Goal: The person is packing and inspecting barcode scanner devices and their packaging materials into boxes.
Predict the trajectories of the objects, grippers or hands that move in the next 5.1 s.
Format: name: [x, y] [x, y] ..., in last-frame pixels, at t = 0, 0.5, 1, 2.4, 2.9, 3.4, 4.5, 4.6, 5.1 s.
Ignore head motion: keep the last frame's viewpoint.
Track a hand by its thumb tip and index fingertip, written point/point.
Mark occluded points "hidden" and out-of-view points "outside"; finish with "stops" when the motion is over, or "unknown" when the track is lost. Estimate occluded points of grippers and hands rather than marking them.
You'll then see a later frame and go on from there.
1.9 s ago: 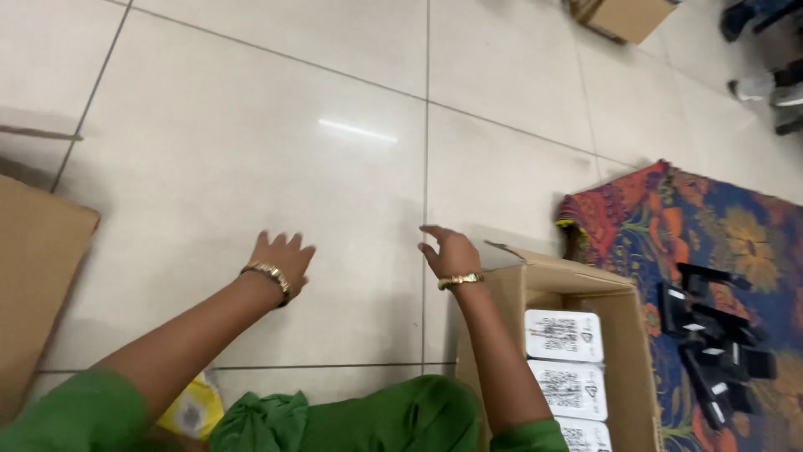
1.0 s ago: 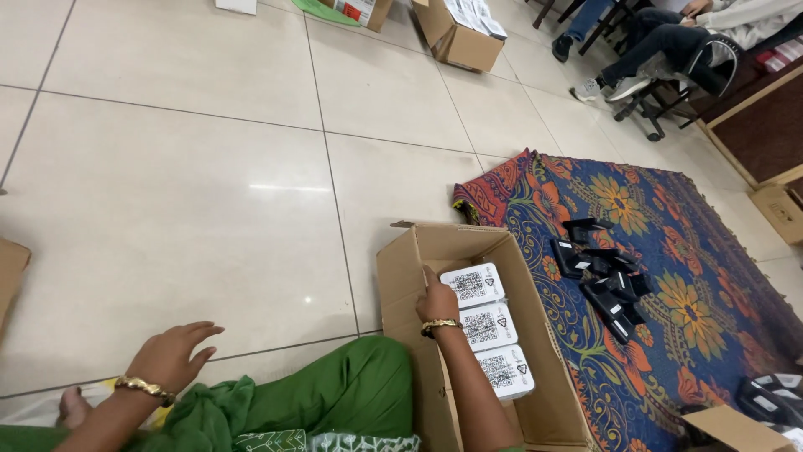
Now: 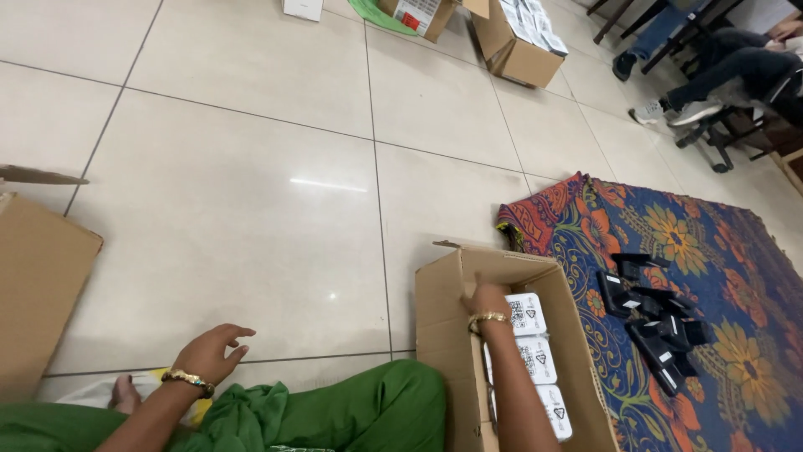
worn brown cardboard carton: [512, 352] [512, 352] [512, 352] [512, 352] [512, 352] [512, 352] [478, 413] [480, 399] [492, 434]
tan carton full of bagged devices: [420, 18] [420, 18] [420, 18] [420, 18] [496, 188] [511, 232] [510, 273] [519, 276] [518, 300]
left hand: [246, 346]/[252, 333] [251, 349]/[257, 336] [253, 346]/[258, 334] [301, 370]/[306, 298] [281, 396]/[305, 328] [310, 380]/[328, 318] outside outside outside
right hand: [460, 294]/[476, 271] [572, 176]/[561, 172] [458, 372]/[478, 351] [439, 232]/[450, 210] [528, 255]/[525, 232] [533, 269]/[530, 259] [580, 379]/[565, 353] [583, 367]/[567, 345] [549, 434]/[576, 435]

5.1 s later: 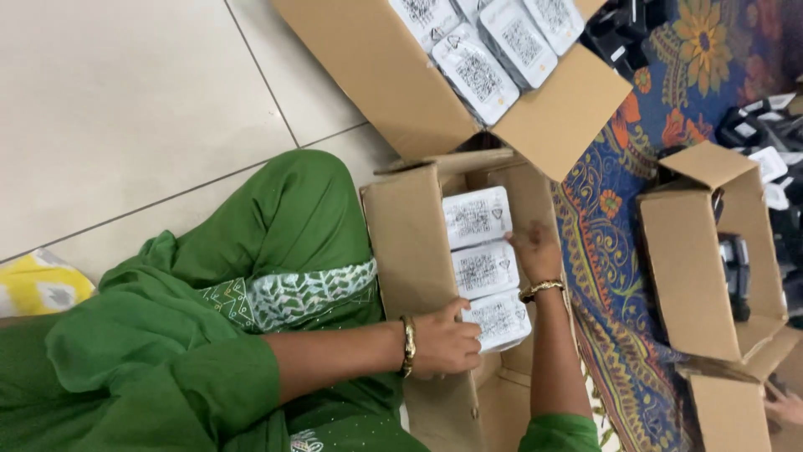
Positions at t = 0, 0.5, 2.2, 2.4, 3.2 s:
worn brown cardboard carton: [467, 295] [496, 297] [470, 306] stops
bagged QR code device: [476, 216] [461, 206] hidden hidden [476, 21]
bagged QR code device: [484, 270] [484, 270] [466, 243] [477, 259] [588, 31]
left hand: [453, 357]/[462, 353] [427, 315]/[440, 317] unknown
right hand: [508, 235]/[533, 223] [485, 217]/[501, 210] [493, 249]/[504, 236] [492, 279]/[511, 258] [588, 78]/[584, 81]

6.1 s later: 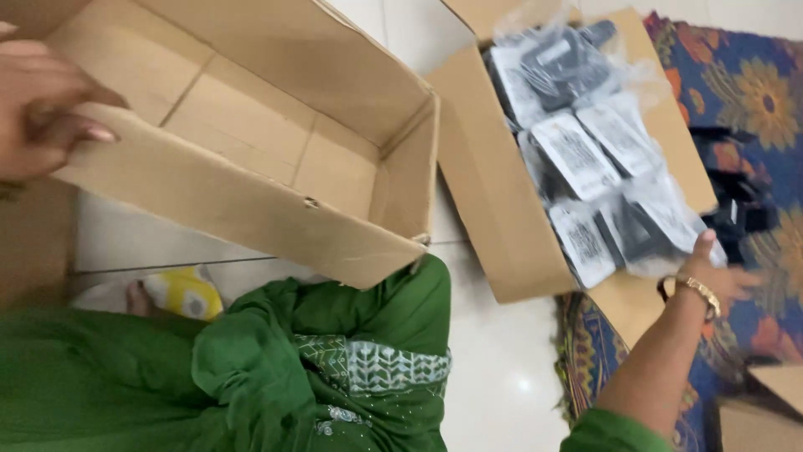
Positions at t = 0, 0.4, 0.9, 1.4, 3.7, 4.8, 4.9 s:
worn brown cardboard carton: [251, 132] [183, 110] outside hidden hidden hidden hidden
tan carton full of bagged devices: [577, 169] [577, 169] [577, 169] [525, 116] hidden hidden hidden
left hand: [87, 142]/[97, 119] [1, 66]/outside [2, 159]/outside [60, 186]/[40, 157] outside outside outside
right hand: [695, 240]/[753, 269] [326, 252]/[315, 227] outside [421, 127]/[449, 100] [80, 323]/[86, 283] outside outside

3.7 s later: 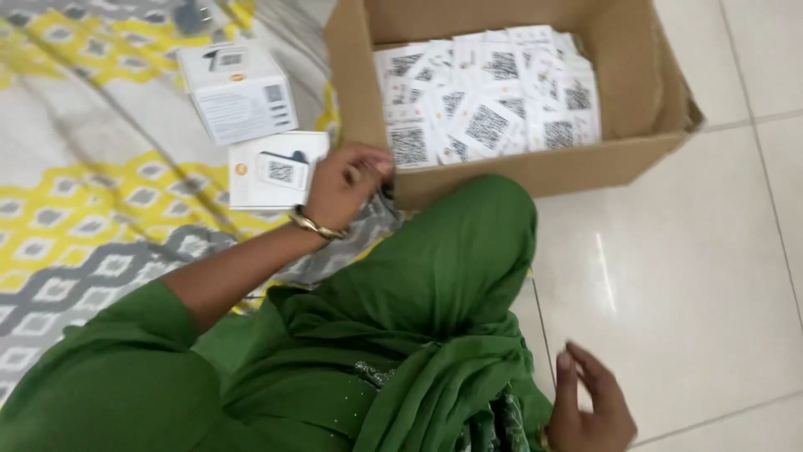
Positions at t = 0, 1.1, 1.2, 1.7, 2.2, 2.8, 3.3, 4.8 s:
white Jio product box: [276, 169] [347, 161] [450, 168] [611, 345] [577, 323] [605, 344] [583, 340] [562, 309]
left hand: [383, 170]/[385, 158] [284, 154]/[287, 99] [371, 135]/[380, 72] [609, 343]/[586, 285] [564, 308]/[551, 275] [557, 364]/[587, 363] [551, 364]/[544, 356] [557, 362]/[554, 350]
right hand: [564, 358]/[573, 348] [398, 207]/[437, 160] [483, 241]/[527, 188] [595, 391]/[581, 378] [559, 382]/[546, 377] [677, 397]/[666, 387] [727, 336]/[762, 336] [576, 403]/[592, 391]

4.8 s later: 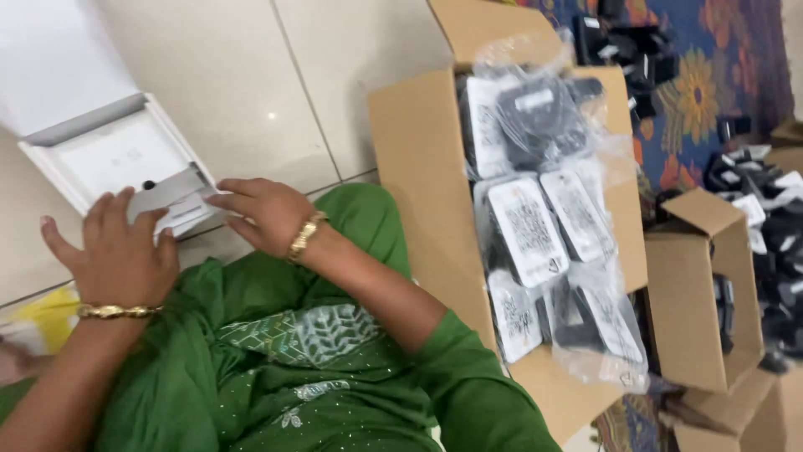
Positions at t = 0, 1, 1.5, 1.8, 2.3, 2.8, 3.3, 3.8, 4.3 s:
bagged QR code device: [527, 230] [447, 185] [131, 147] [115, 159] [80, 144] outside outside outside hidden
white Jio product box: [119, 169] [174, 134] stops
white QR code card: outside outside outside outside outside outside outside hidden [53, 178]
left hand: [173, 232]/[162, 225] [388, 166]/[396, 154] [73, 87]/[72, 106] [85, 107]/[69, 55] [143, 213]/[81, 125] outside outside outside [118, 188]/[48, 127]
right hand: [228, 220]/[210, 197] [502, 217]/[496, 204] [187, 188]/[192, 192] [174, 204]/[211, 219] [179, 205]/[145, 127] outside outside outside [186, 118]/[188, 111]

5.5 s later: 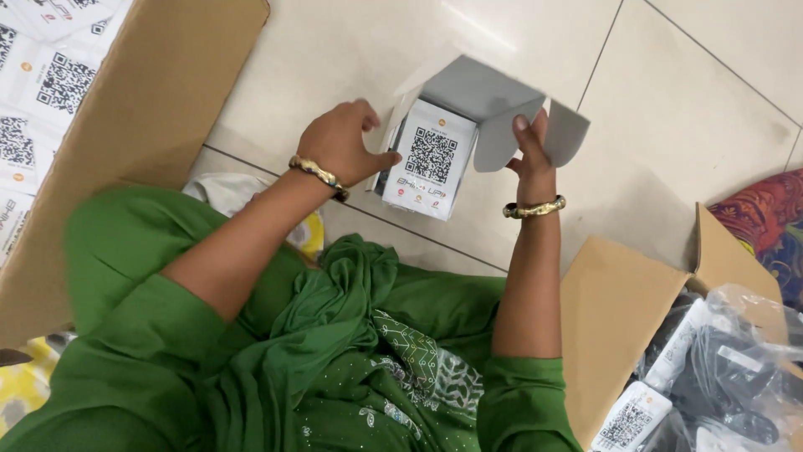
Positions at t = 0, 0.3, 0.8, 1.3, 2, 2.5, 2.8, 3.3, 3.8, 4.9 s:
white Jio product box: [429, 151] [425, 149] [428, 154] [430, 152] [423, 149] [421, 155] [429, 163] [436, 164] outside hidden
left hand: [394, 162]/[371, 120] [398, 160]/[423, 69] [392, 168]/[421, 94] [344, 147]/[396, 140] [379, 209]/[369, 199] [372, 207]/[373, 133] [394, 193]/[407, 173] [386, 213]/[402, 194] outside outside
right hand: [518, 120]/[524, 93] [492, 142]/[499, 112] [482, 169]/[501, 126] [512, 201]/[467, 163] [423, 229]/[428, 214] [420, 229]/[473, 172] [433, 215]/[442, 178] [430, 221]/[438, 196] [549, 64]/[540, 16] outside

